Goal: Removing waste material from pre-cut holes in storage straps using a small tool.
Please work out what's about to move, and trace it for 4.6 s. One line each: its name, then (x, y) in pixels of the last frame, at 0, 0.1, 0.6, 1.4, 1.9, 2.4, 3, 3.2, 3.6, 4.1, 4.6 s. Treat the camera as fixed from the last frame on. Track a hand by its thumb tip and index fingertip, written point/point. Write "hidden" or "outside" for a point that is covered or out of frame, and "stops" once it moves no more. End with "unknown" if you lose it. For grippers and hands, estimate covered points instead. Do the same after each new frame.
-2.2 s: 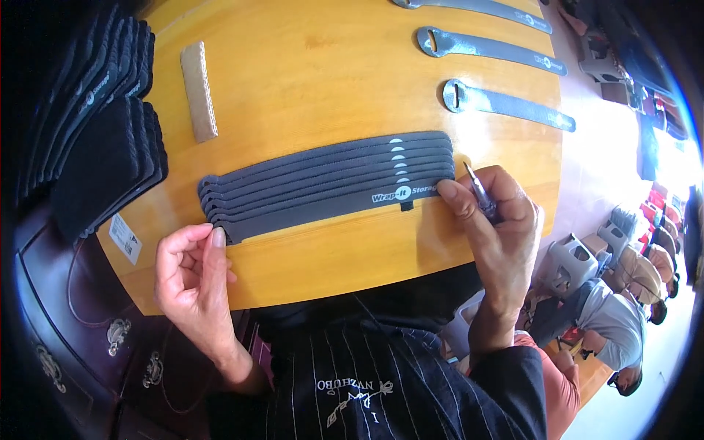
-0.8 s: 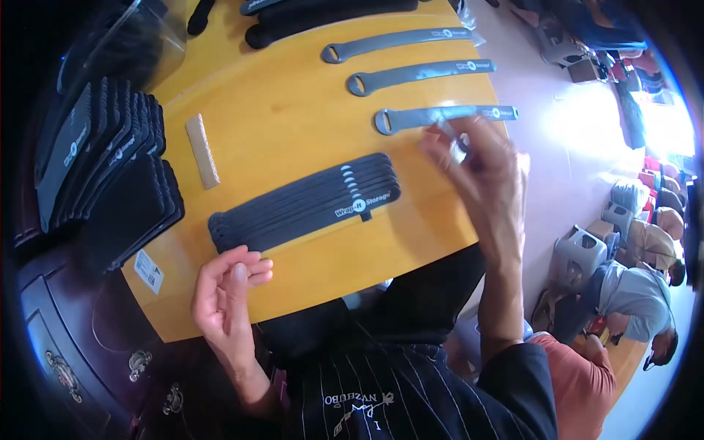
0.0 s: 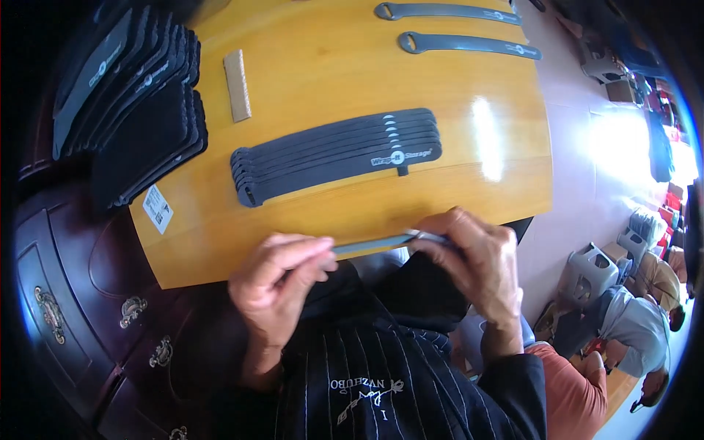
small screwdriver-like tool: (432, 238) (458, 224) (489, 201) (507, 166) (504, 165) (509, 172) (482, 169) (477, 169) (480, 165) (477, 160) (481, 149)
gray storage strap: (376, 244) (363, 236) (357, 214) (353, 189) (349, 186) (355, 186) (347, 182) (346, 184) (354, 179) (351, 182) (347, 182)
left hand: (325, 254)/(323, 238) (290, 250)/(284, 230) (262, 231)/(262, 208) (260, 204)/(246, 200) (259, 204)/(246, 202) (263, 202)/(248, 205) (248, 206)/(233, 210) (246, 209)/(231, 213) (250, 204)/(235, 208) (249, 203)/(236, 207) (255, 201)/(243, 205)
right hand: (422, 246)/(429, 232) (442, 231)/(450, 213) (453, 208)/(476, 208) (473, 181)/(485, 182) (468, 172)/(478, 178) (468, 170)/(481, 176) (445, 167)/(461, 176) (441, 166)/(458, 175) (445, 164)/(463, 171) (443, 161)/(462, 164) (442, 162)/(457, 160)

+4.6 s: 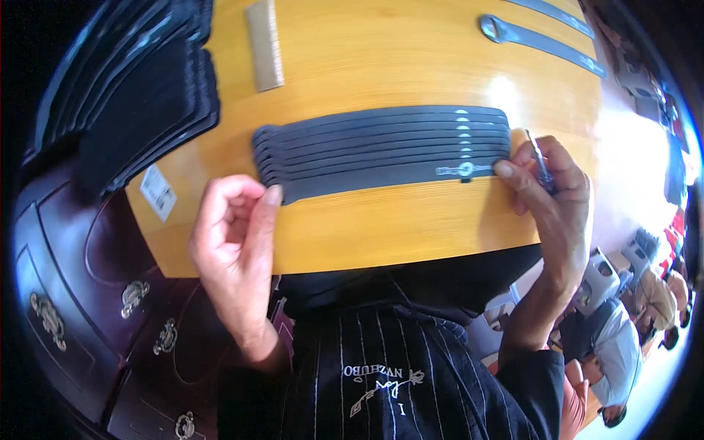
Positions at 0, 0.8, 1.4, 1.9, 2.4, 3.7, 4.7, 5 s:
small screwdriver-like tool: (540, 163) (550, 79) (567, 212) (530, 249) (548, 220) (565, 188) (529, 183) (525, 175)
gray storage strap: (546, 44) (546, 44) (531, 196) (414, 259) (389, 219) (378, 186) (388, 185) (388, 179)
left hand: (276, 190)/(261, 196) (289, 199)/(283, 191) (407, 265)/(402, 246) (321, 271)/(313, 250) (279, 229)/(274, 213) (280, 200)/(259, 195) (265, 201)/(247, 196) (265, 196)/(248, 193)
right hand: (497, 168)/(512, 168) (526, 85)/(534, 86) (540, 205)/(558, 194) (496, 255)/(517, 243) (500, 227)/(515, 221) (522, 181)/(526, 188) (493, 177)/(507, 185) (493, 170)/(507, 179)

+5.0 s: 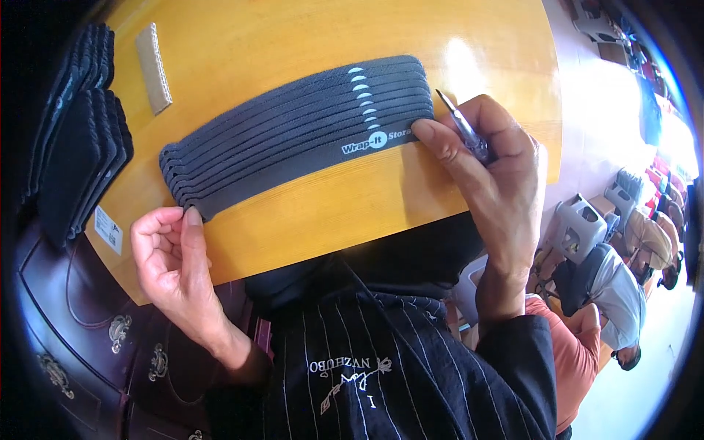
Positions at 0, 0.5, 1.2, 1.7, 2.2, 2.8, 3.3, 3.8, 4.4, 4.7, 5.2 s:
small screwdriver-like tool: (465, 130) (474, 108) (398, 130) outside (439, 188) (482, 199) (504, 168) (506, 147) (501, 145) (491, 151) (475, 146)
gray storage strap: outside outside outside outside (435, 164) (318, 221) (301, 199) (302, 188) (301, 184) (296, 186) (306, 178)
left hand: (191, 213)/(176, 214) (207, 206)/(192, 207) (207, 209)/(207, 204) (217, 220)/(211, 213) (310, 251)/(287, 223) (221, 252)/(214, 243) (206, 227)/(187, 225) (209, 220)/(192, 223) (210, 215)/(193, 218) (204, 217)/(190, 222) (198, 220)/(181, 224)
right hand: (422, 131)/(445, 138) (431, 124)/(458, 130) (368, 139)/(402, 152) outside (431, 198)/(436, 169) (440, 205)/(452, 195) (442, 183)/(471, 173) (458, 160)/(468, 155) (457, 150)/(467, 149) (437, 152)/(460, 157) (423, 147)/(458, 148)

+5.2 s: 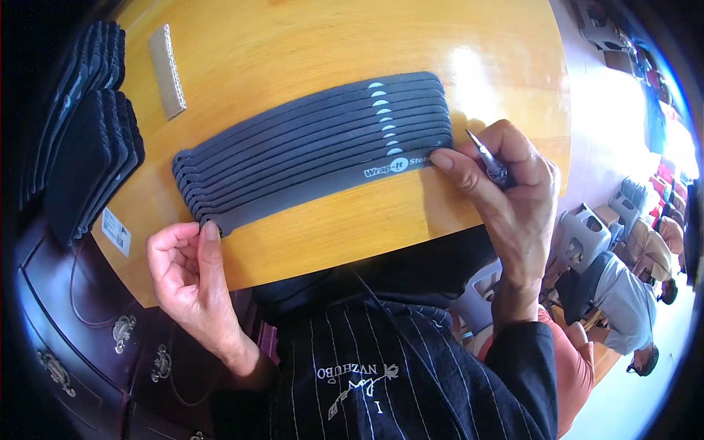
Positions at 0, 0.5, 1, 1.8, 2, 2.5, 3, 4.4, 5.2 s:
small screwdriver-like tool: (488, 159) (478, 152) (481, 118) (406, 130) (404, 118) (511, 85) (512, 93) hidden (621, 109)
sheet of overlapping gray straps: (313, 144) (313, 144) (313, 144) (313, 144) (313, 144) (313, 144) (313, 144) (275, 191) (324, 143)
gray storage strap: (323, 187) (322, 186) (317, 185) (306, 185) (306, 185) hidden hidden hidden hidden
left hand: (211, 224)/(193, 227) (210, 226)/(193, 231) (216, 217)/(205, 224) (306, 228)/(265, 144) (304, 217)/(254, 134) (432, 180)/(439, 84) (467, 161)/(473, 77) (227, 209)/(175, 141) (143, 207)/(183, 186)
right hand: (439, 159)/(472, 161) (435, 156)/(464, 154) (436, 143)/(461, 133) (374, 136)/(421, 149) (376, 123)/(416, 136) (486, 74)/(483, 110) (491, 77)/(499, 104) (403, 211)/(417, 226) (563, 86)/(562, 92)

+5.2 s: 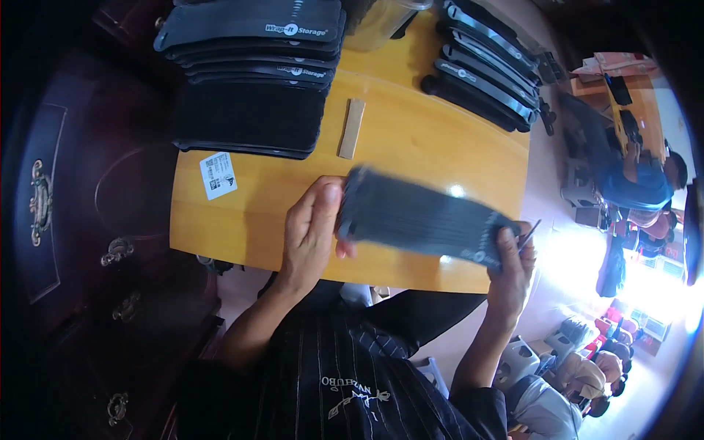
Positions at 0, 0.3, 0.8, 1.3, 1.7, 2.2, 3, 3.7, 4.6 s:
small screwdriver-like tool: (528, 235) (509, 173) (501, 163) (497, 163) (499, 165) (505, 212) (340, 88) (328, 106) (493, 179)
sheet of overlapping gray straps: (427, 218) (431, 155) (421, 150) (416, 151) (419, 146) (396, 208) (232, 106) (238, 108) (276, 105)
left hand: (336, 186)/(356, 195) (339, 204)/(344, 179) (342, 202)/(347, 171) (342, 204)/(344, 170) (343, 203)/(343, 169) (290, 200)/(309, 176) (178, 91)/(174, 83) (185, 94)/(180, 85) (443, 75)/(428, 57)
right hand: (505, 226)/(505, 229) (493, 169)/(491, 171) (485, 159)/(484, 161) (480, 160)/(478, 162) (482, 160)/(480, 162) (480, 207)/(478, 207) (314, 99)/(339, 89) (308, 109)/(329, 101) (492, 175)/(487, 181)

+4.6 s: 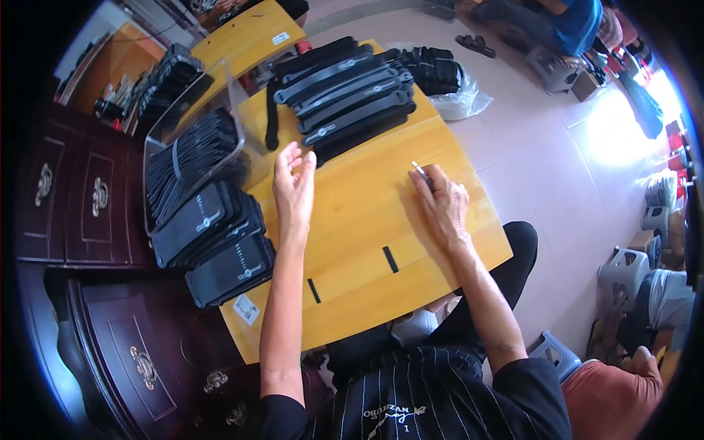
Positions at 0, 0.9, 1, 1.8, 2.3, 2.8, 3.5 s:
small screwdriver-like tool: (422, 174) (420, 178) (419, 178) (373, 140) (376, 137) (410, 157) (486, 205)
bundle of gray and black straps: (354, 117) (358, 118) (356, 118) (372, 130) (378, 132) (403, 143) (493, 150)
left hand: (309, 152)/(298, 144) (323, 141)/(307, 134) (324, 142)/(311, 134) (327, 156)/(333, 160) (357, 136)/(375, 94) (372, 142)/(380, 109) (370, 142)/(378, 107)
right hand: (415, 173)/(423, 178) (414, 177)/(421, 181) (412, 177)/(420, 181) (351, 139)/(356, 149) (363, 138)/(367, 147) (406, 151)/(385, 146) (509, 163)/(489, 141)

